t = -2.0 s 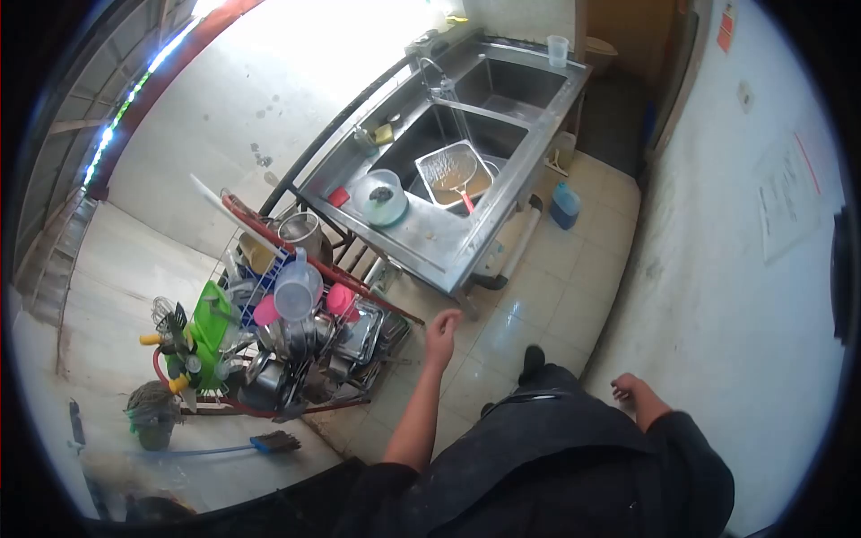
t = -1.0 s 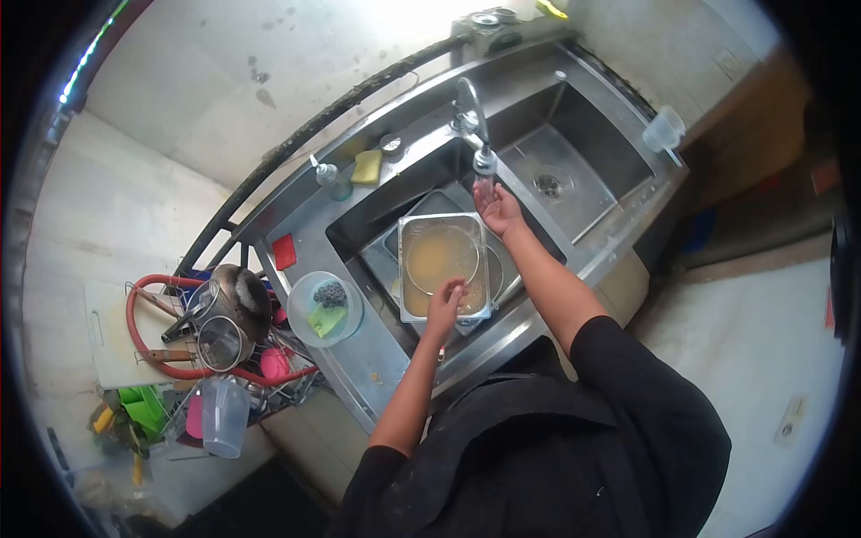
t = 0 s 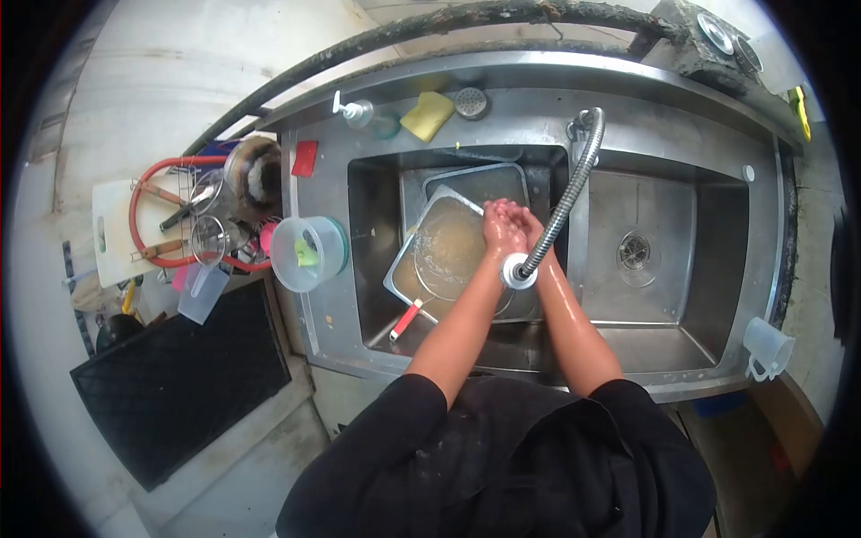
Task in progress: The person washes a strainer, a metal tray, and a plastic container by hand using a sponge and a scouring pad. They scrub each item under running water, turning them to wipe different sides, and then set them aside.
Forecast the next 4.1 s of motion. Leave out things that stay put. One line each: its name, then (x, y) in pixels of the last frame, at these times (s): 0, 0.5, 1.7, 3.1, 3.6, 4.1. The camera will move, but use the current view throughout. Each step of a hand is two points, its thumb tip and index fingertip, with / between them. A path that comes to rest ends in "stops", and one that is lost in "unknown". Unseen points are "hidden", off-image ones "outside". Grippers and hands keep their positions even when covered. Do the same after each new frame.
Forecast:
mesh strainer with red handle: (453, 261) (457, 256) (455, 258) (446, 258) (451, 269) (415, 273)
steel wool scourer: (311, 241) (311, 241) (311, 241) (305, 258) (291, 253) (370, 323)
flexible metal faucet sprayer: (568, 199) (568, 199) (511, 227) (525, 225) stops
left hand: (485, 197)/(504, 198) (426, 312)/(409, 308) (414, 308)/(422, 311) (416, 317)/(423, 311) (416, 313)/(423, 319) (379, 353)/(380, 349)
right hand: (518, 205)/(508, 203) (523, 235)/(511, 233) (423, 291)/(442, 280) (304, 265)/(297, 253) (289, 260)/(278, 245) (359, 331)/(359, 314)

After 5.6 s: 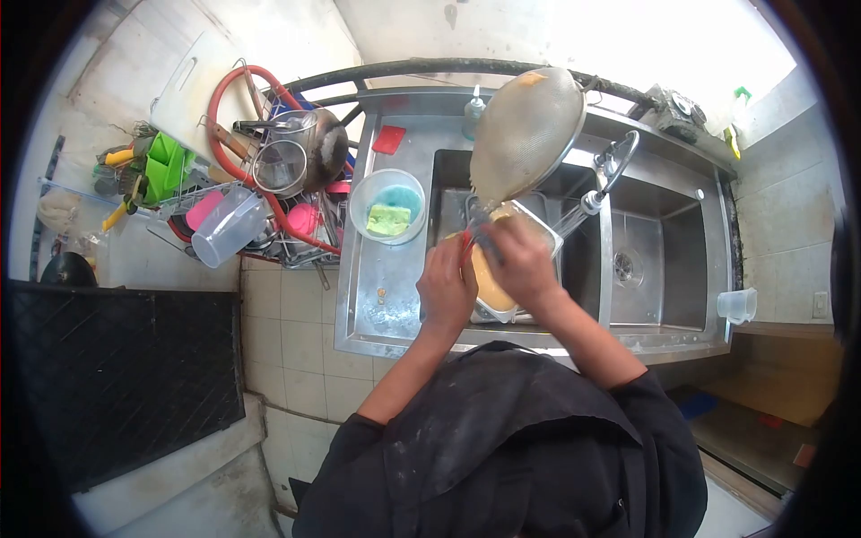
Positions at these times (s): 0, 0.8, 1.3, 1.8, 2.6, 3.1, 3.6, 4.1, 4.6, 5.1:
mesh strainer with red handle: (527, 134) (480, 118) (527, 131) (562, 147) (561, 121) (595, 154) (609, 151) (605, 151) (551, 169) (315, 175)
steel wool scourer: (484, 237) (534, 276) (493, 269) (512, 253) (516, 254) (542, 275) (544, 284) (522, 275) (629, 292) (469, 243)
left hand: (465, 256)/(462, 237) (470, 253)/(462, 238) (482, 263)/(472, 235) (496, 266)/(486, 241) (500, 262)/(498, 240) (512, 275)/(510, 251) (523, 278)/(520, 252) (494, 269)/(524, 262) (480, 279)/(494, 297) (333, 308)/(366, 322)
right hand: (489, 246)/(486, 225) (531, 279)/(535, 252) (498, 284)/(495, 249) (517, 268)/(521, 235) (528, 265)/(527, 233) (543, 287)/(544, 259) (544, 292)/(547, 272) (531, 300)/(529, 279) (633, 301)/(640, 275) (464, 239)/(468, 229)

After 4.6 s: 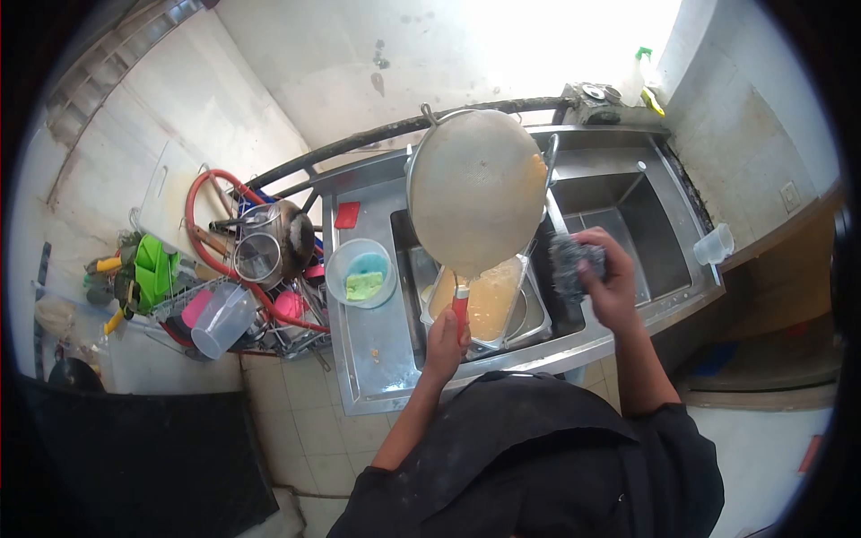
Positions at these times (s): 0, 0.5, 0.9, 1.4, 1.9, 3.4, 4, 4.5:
mesh strainer with red handle: (478, 192) (288, 252) (260, 325) (324, 401) (308, 342) (524, 216) (574, 201) (585, 259)
steel wool scourer: (574, 265) (439, 285) (403, 285) (362, 285) stops
left hand: (447, 304)/(466, 318) (328, 361)/(361, 370) (316, 409)/(350, 410) (377, 452)/(405, 448) (353, 415)/(386, 418) (502, 307)/(518, 332) (538, 251)/(507, 231) (560, 230)/(534, 233)
right hand: (573, 266)/(569, 243) (431, 281)/(433, 272) (345, 242)/(344, 241) (354, 216)/(350, 207) (365, 270)/(363, 265) (570, 186)/(555, 181) (595, 204)/(566, 194) (605, 262)/(584, 277)

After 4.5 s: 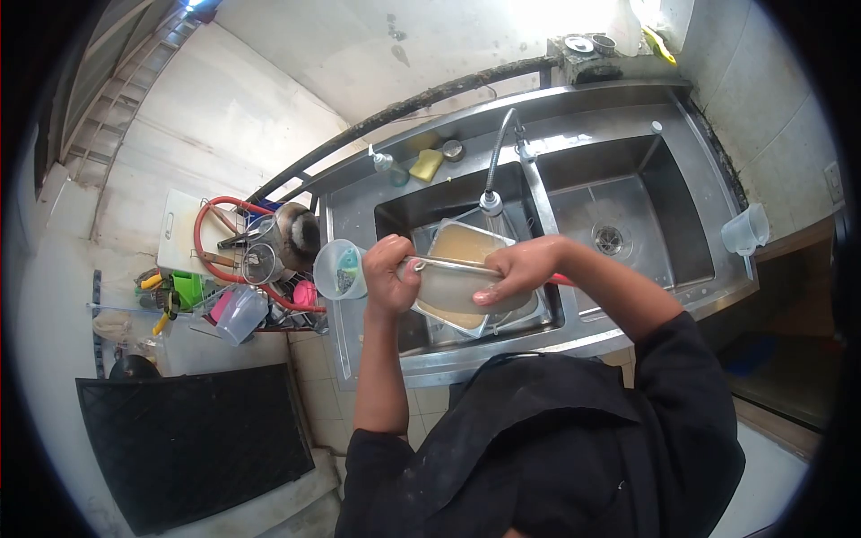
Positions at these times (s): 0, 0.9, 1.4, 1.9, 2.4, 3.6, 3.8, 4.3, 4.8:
mesh strainer with red handle: (468, 286) (506, 214) (515, 219) (504, 213) (487, 222) (490, 238) (522, 253) (528, 226) (528, 228)
red scouring pad: hidden (535, 186) (546, 170) (516, 194) (541, 179) (506, 299) (527, 310) (554, 292) (524, 262)
left hand: (425, 259)/(406, 261) (437, 225)/(463, 212) (448, 231)/(469, 217) (435, 229)/(460, 212) (414, 236)/(444, 230) (469, 275)/(450, 265) (479, 252)/(470, 231) (483, 259)/(457, 209) (487, 264)/(461, 217)
right hand: (475, 297)/(488, 299) (538, 160)/(549, 163) (554, 186)/(549, 168) (529, 198)/(524, 195) (553, 193)/(548, 185) (522, 306)/(512, 294) (543, 315)/(531, 305) (568, 265)/(558, 268) (537, 253)/(540, 237)

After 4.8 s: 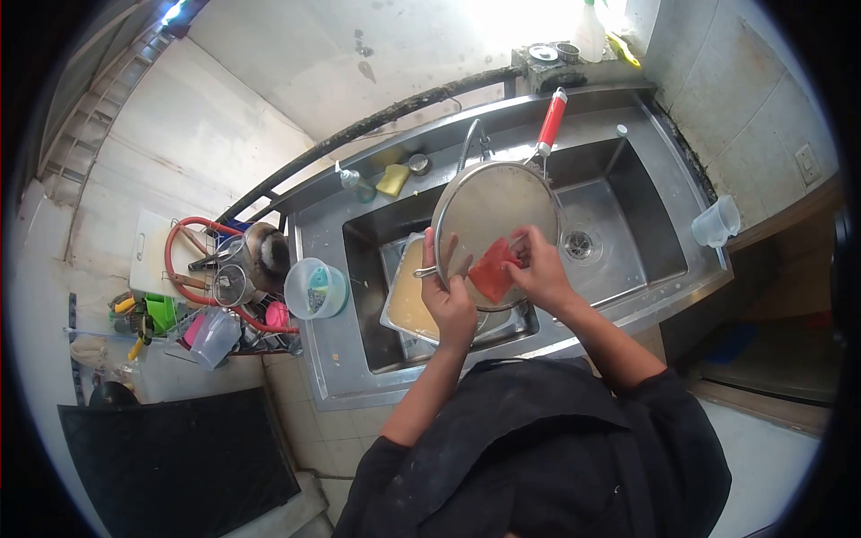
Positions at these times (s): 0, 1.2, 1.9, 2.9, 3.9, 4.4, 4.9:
mesh strainer with red handle: (496, 235) (511, 251) (506, 256) (493, 243) (508, 248) (496, 240) (460, 236)
red scouring pad: (494, 269) (526, 233) (539, 223) (491, 252) (464, 249) (456, 229) (461, 276)
left hand: (457, 274)/(429, 228) (476, 292)/(470, 246) (475, 292)/(483, 256) (470, 284)/(486, 250) (461, 278)/(448, 238) (450, 271)/(426, 225) (425, 274)/(392, 232)
right hand: (506, 260)/(508, 244) (530, 238)/(517, 228) (548, 216)/(536, 210) (501, 246)/(486, 247) (462, 250)/(453, 239) (476, 227)/(475, 215) (462, 271)/(460, 268)

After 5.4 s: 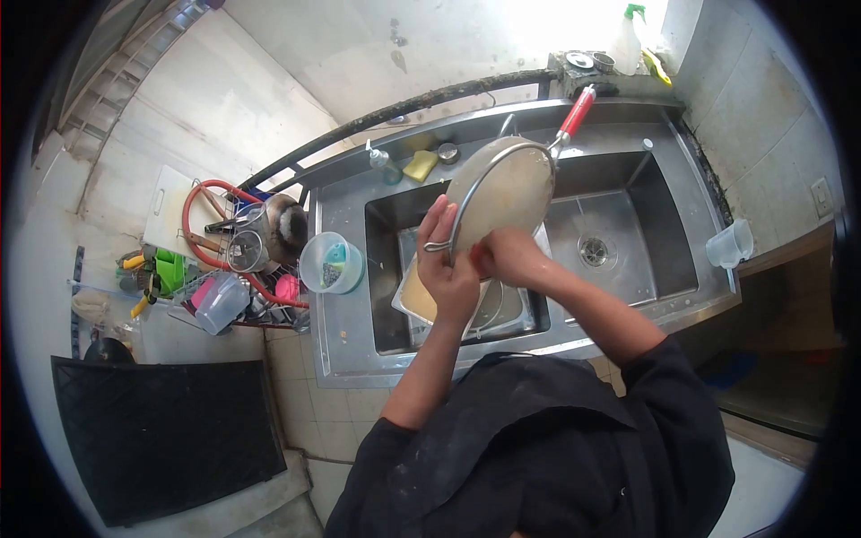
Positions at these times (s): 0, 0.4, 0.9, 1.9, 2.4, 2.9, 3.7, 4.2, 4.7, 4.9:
mesh strainer with red handle: (498, 202) (493, 192) (490, 202) (476, 215) (475, 215) (482, 230) (424, 276) (443, 273) stops
red scouring pad: (478, 256) (493, 213) (495, 203) (456, 264) (487, 222) (484, 207) (532, 184) (576, 149) (586, 177) (595, 180)
left hand: (456, 245)/(453, 202) (443, 232)/(425, 185) (449, 239)/(437, 192) (438, 247)/(419, 208) (438, 258)/(407, 212) (444, 271)/(416, 220) (379, 312)/(354, 272) (395, 311)/(394, 299) (387, 313)/(383, 303) (387, 316)/(382, 307)
right hand: (494, 245)/(497, 251) (487, 221)/(490, 214) (507, 218)/(509, 213) (470, 265)/(467, 272) (490, 221)/(493, 215) (489, 208)/(491, 203) (534, 187)/(536, 176) (581, 149)/(583, 143) (604, 185)/(589, 168) (609, 188)/(597, 171)

